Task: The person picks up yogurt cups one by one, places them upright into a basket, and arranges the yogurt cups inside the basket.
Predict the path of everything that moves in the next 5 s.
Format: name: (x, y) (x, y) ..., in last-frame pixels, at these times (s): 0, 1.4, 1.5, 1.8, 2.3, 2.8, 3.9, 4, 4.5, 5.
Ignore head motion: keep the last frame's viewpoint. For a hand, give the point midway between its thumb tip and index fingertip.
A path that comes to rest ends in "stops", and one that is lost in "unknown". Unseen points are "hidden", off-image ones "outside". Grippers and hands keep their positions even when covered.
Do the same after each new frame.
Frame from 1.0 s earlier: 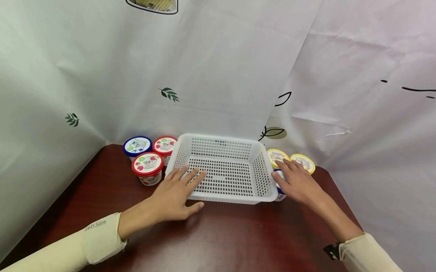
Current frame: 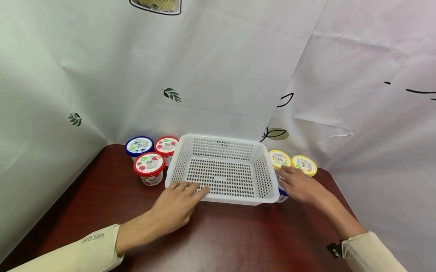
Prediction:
yogurt cup with blue lid: (283, 187) (285, 189) (286, 188) (287, 189) (290, 190) (294, 189) (301, 179) (301, 178) (300, 172) (295, 166)
right hand: (274, 177) (274, 188) (274, 188) (273, 188) (277, 191) (284, 189) (294, 177) (293, 177) (292, 172) (287, 166)

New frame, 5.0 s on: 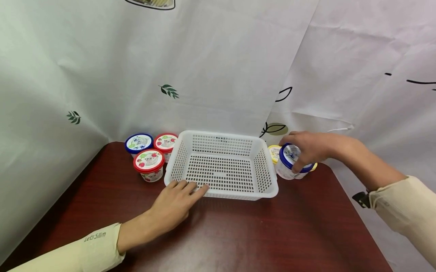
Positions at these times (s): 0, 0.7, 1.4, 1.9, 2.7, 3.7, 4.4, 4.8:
yogurt cup with blue lid: (293, 161) (283, 161) (271, 163) (264, 164) (255, 170) (247, 179) (248, 181) (249, 182)
right hand: (285, 161) (273, 162) (260, 163) (255, 163) (245, 171) (237, 180) (237, 184) (238, 184)

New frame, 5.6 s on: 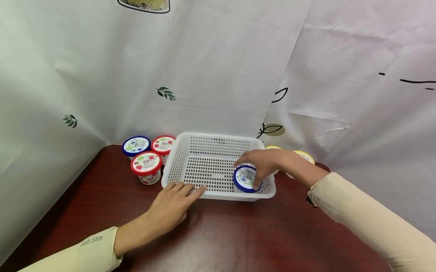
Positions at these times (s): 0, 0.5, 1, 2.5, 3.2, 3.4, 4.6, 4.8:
right hand: (241, 179) (250, 172) (258, 167) (292, 162) (295, 164) (295, 164) (297, 167) (297, 168)

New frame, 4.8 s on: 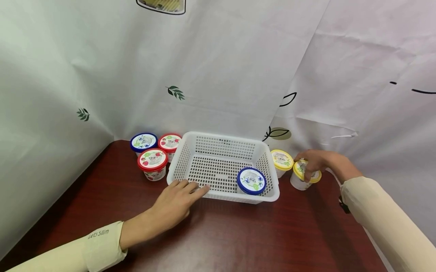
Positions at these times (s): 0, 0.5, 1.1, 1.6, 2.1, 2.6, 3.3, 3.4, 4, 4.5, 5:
yogurt cup with yellow lid: (305, 175) (306, 174) (312, 171) (313, 164) (310, 159) (305, 156) (296, 151) (294, 150) (284, 147) (276, 147) (268, 148)
right hand: (301, 172) (304, 172) (310, 167) (311, 160) (307, 156) (301, 154) (291, 149) (289, 148) (278, 145) (270, 145) (262, 146)

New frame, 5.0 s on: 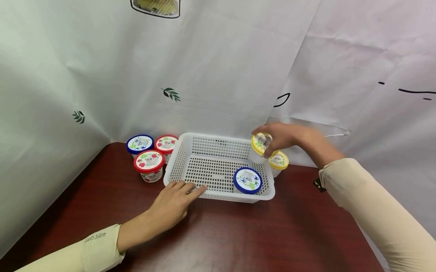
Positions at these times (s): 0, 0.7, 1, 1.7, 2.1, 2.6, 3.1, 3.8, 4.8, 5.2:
yogurt cup with yellow lid: (262, 148) (253, 151) (251, 153) (248, 158) (248, 159) stops
right hand: (257, 146) (245, 149) (244, 151) (241, 156) (240, 158) stops

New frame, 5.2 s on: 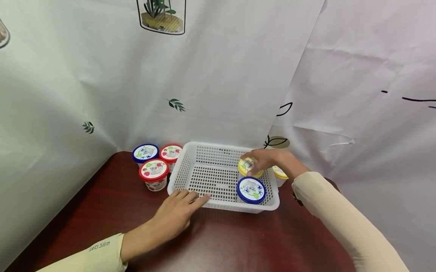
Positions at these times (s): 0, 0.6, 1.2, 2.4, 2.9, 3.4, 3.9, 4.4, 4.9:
yogurt cup with yellow lid: (280, 175) (280, 175) (280, 175) (281, 171) (281, 172) (282, 173) (285, 170) (287, 167) (288, 163)
right hand: (241, 168) (248, 162) (259, 160) (271, 171) (271, 171) (274, 171) (278, 169) (281, 165) (282, 161)

